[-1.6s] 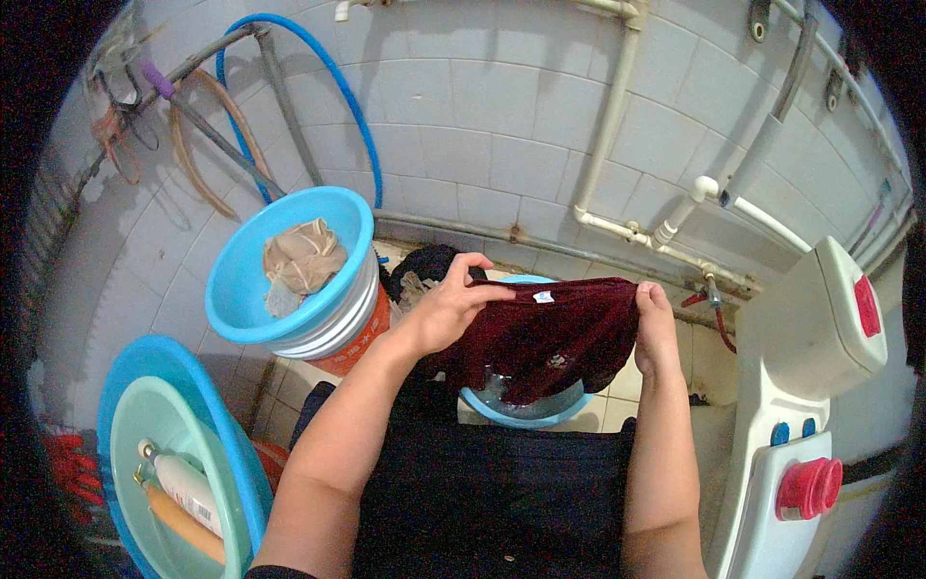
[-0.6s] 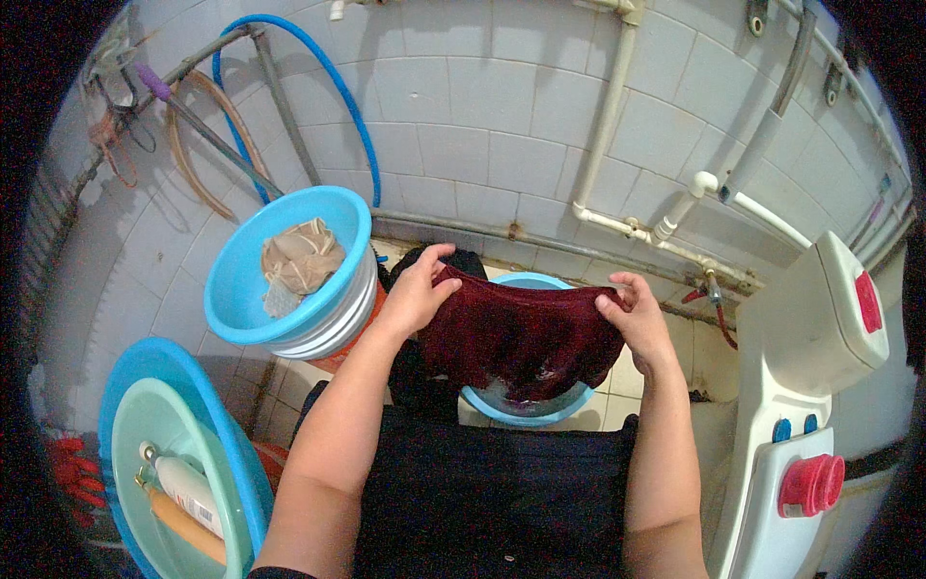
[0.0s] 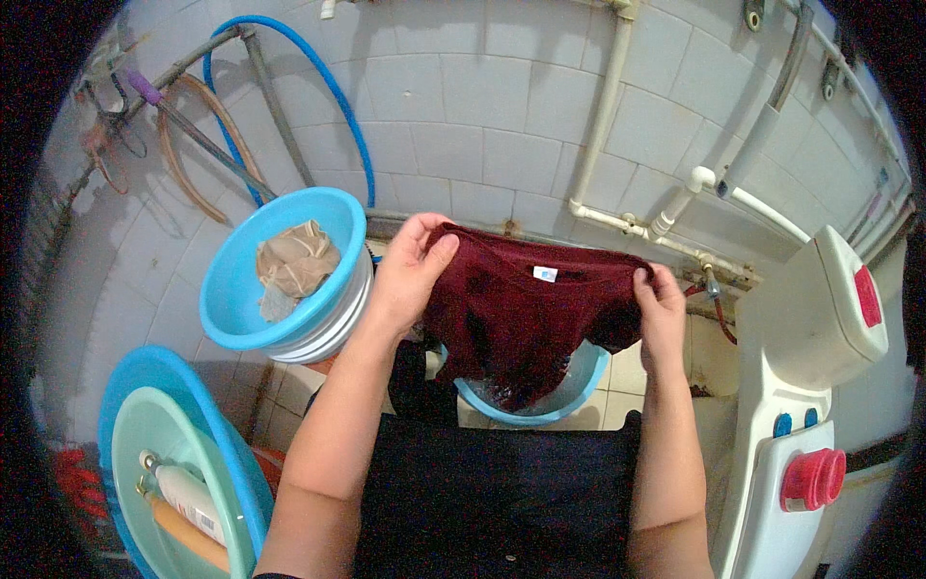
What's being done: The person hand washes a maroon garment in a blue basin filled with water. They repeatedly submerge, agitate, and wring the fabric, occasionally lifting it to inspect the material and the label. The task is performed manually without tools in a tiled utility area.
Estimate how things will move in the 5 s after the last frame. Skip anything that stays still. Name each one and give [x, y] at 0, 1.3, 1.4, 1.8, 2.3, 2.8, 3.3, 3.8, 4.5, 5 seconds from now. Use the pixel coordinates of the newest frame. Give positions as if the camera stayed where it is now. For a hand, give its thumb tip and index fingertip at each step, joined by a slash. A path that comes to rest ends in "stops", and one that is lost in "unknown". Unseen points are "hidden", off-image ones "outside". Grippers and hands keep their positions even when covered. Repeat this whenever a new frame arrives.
left hand: [455, 244]/[455, 228] [444, 265]/[452, 271] [445, 264]/[454, 271] [447, 267]/[459, 271] [448, 268]/[460, 268] [448, 270]/[462, 270] [446, 275]/[458, 274] [449, 278]/[461, 273] [453, 279]/[462, 276] [444, 266]/[456, 269]
right hand: [635, 273]/[631, 272] [601, 280]/[579, 284] [602, 280]/[580, 284] [599, 281]/[576, 285] [593, 284]/[572, 286] [591, 285]/[570, 285] [585, 288]/[567, 288] [590, 288]/[571, 287] [590, 288]/[573, 287] [584, 292]/[576, 287]

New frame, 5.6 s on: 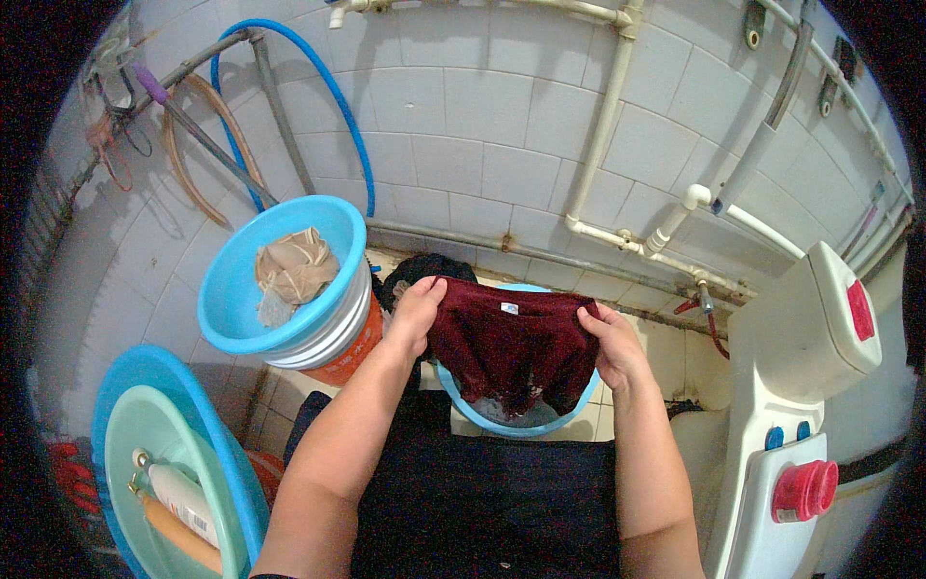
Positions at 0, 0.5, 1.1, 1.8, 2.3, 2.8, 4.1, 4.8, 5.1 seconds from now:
maroon garment: [512, 342] [514, 342] [520, 339] [525, 347] [526, 331] [523, 319] [544, 329] [543, 336] [547, 339]
left hand: [442, 280]/[453, 281] [447, 285]/[459, 288] [457, 291]/[473, 291] [502, 308]/[521, 304] [455, 278]/[470, 278] [455, 275]/[470, 275] [477, 285]/[492, 287] [477, 293]/[493, 293] [480, 294]/[496, 293]
right hand: [581, 308]/[571, 303] [581, 309]/[571, 305] [588, 303]/[575, 300] [547, 318]/[532, 312] [597, 297]/[583, 299] [597, 294]/[583, 295] [626, 298]/[609, 298] stops

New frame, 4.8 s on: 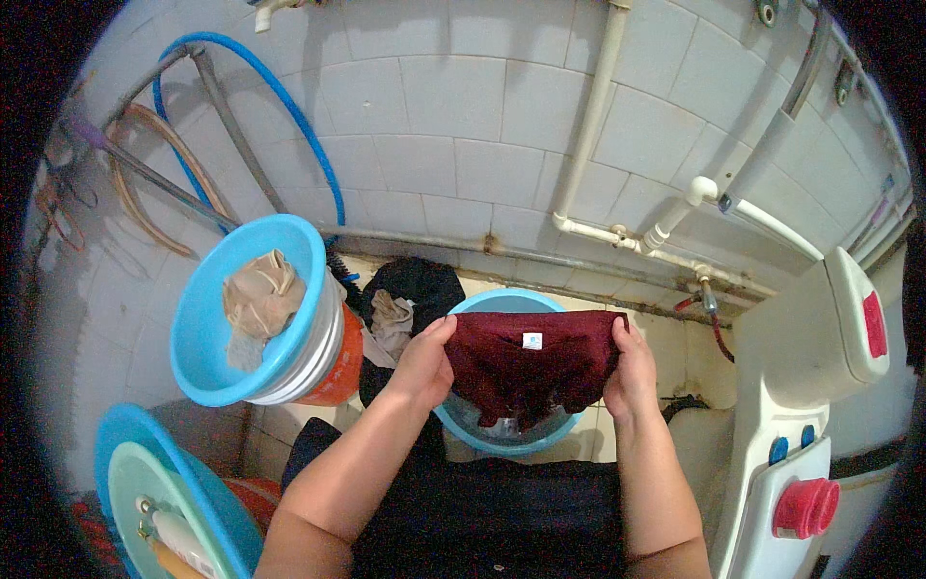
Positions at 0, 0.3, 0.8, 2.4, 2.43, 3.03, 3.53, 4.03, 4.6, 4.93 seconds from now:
maroon garment: [531, 362] [536, 365] [534, 367] [528, 362] [528, 363] [524, 363] [525, 364] [529, 364] [510, 362] [533, 322]
left hand: [455, 317]/[473, 315] [459, 318]/[477, 314] [456, 320]/[471, 319] [452, 322]/[468, 318] [451, 321]/[468, 319] [450, 321]/[469, 318] [451, 316]/[474, 316] [478, 314]/[503, 309] [499, 319]/[496, 290] [497, 297]/[541, 268]
right hand: [621, 317]/[602, 313] [624, 322]/[606, 318] [622, 322]/[604, 318] [611, 319]/[594, 315] [612, 319]/[594, 315] [607, 319]/[588, 317] [607, 316]/[594, 316] [578, 330]/[567, 320] [546, 351]/[556, 309] [503, 379]/[520, 323]

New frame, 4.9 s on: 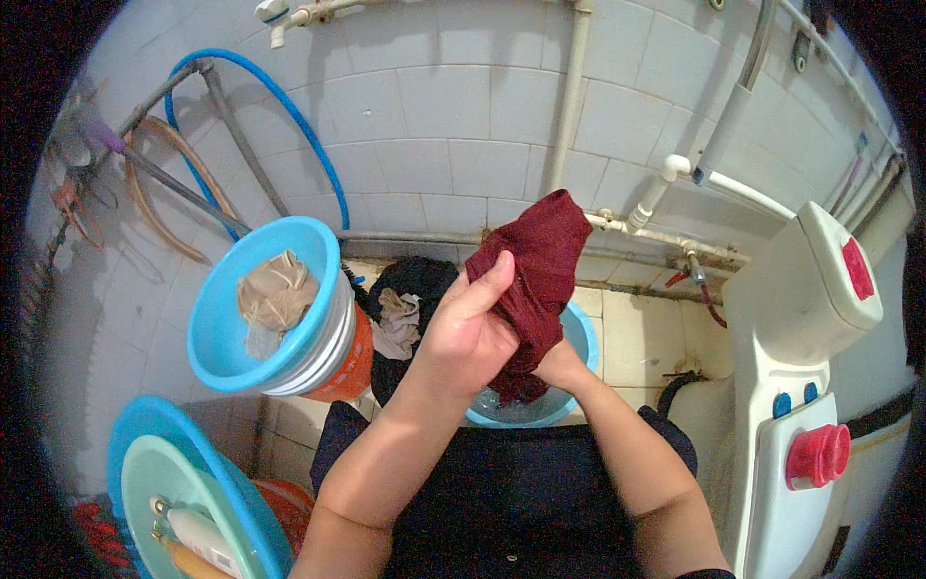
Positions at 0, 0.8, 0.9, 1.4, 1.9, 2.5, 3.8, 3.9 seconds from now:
maroon garment: [531, 287] [520, 331] [512, 337] [508, 320] [520, 320] [572, 296] [546, 313] [547, 316]
left hand: [497, 249]/[532, 227] [484, 285]/[517, 291] [481, 304]/[502, 293] [468, 276]/[492, 270] [459, 259]/[494, 253] [458, 294]/[452, 301] [500, 304]/[529, 298] [489, 301]/[517, 301]
right hand: [509, 351]/[521, 298] [475, 390]/[472, 366] [472, 394]/[468, 376] [531, 338]/[544, 282] [525, 329]/[524, 306] [613, 277]/[597, 258] [617, 283]/[575, 261] [601, 285]/[587, 264]

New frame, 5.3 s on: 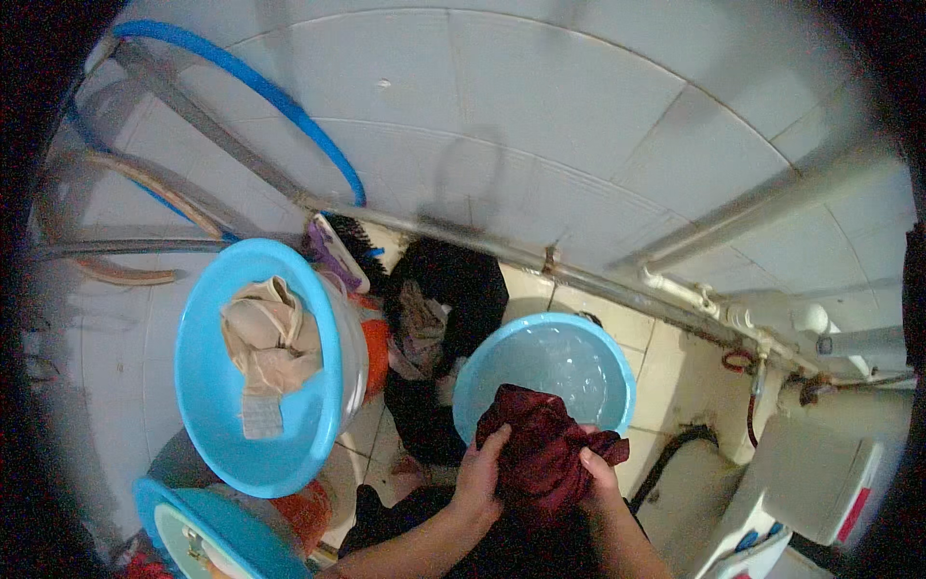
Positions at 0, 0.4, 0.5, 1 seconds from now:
maroon garment: [544, 452] [570, 557] [594, 569] hidden
left hand: [508, 429]/[508, 421] [510, 516]/[558, 499] [527, 537]/[566, 515] unknown
right hand: [582, 450]/[573, 429] [627, 543]/[613, 516] [658, 553]/[644, 524] unknown

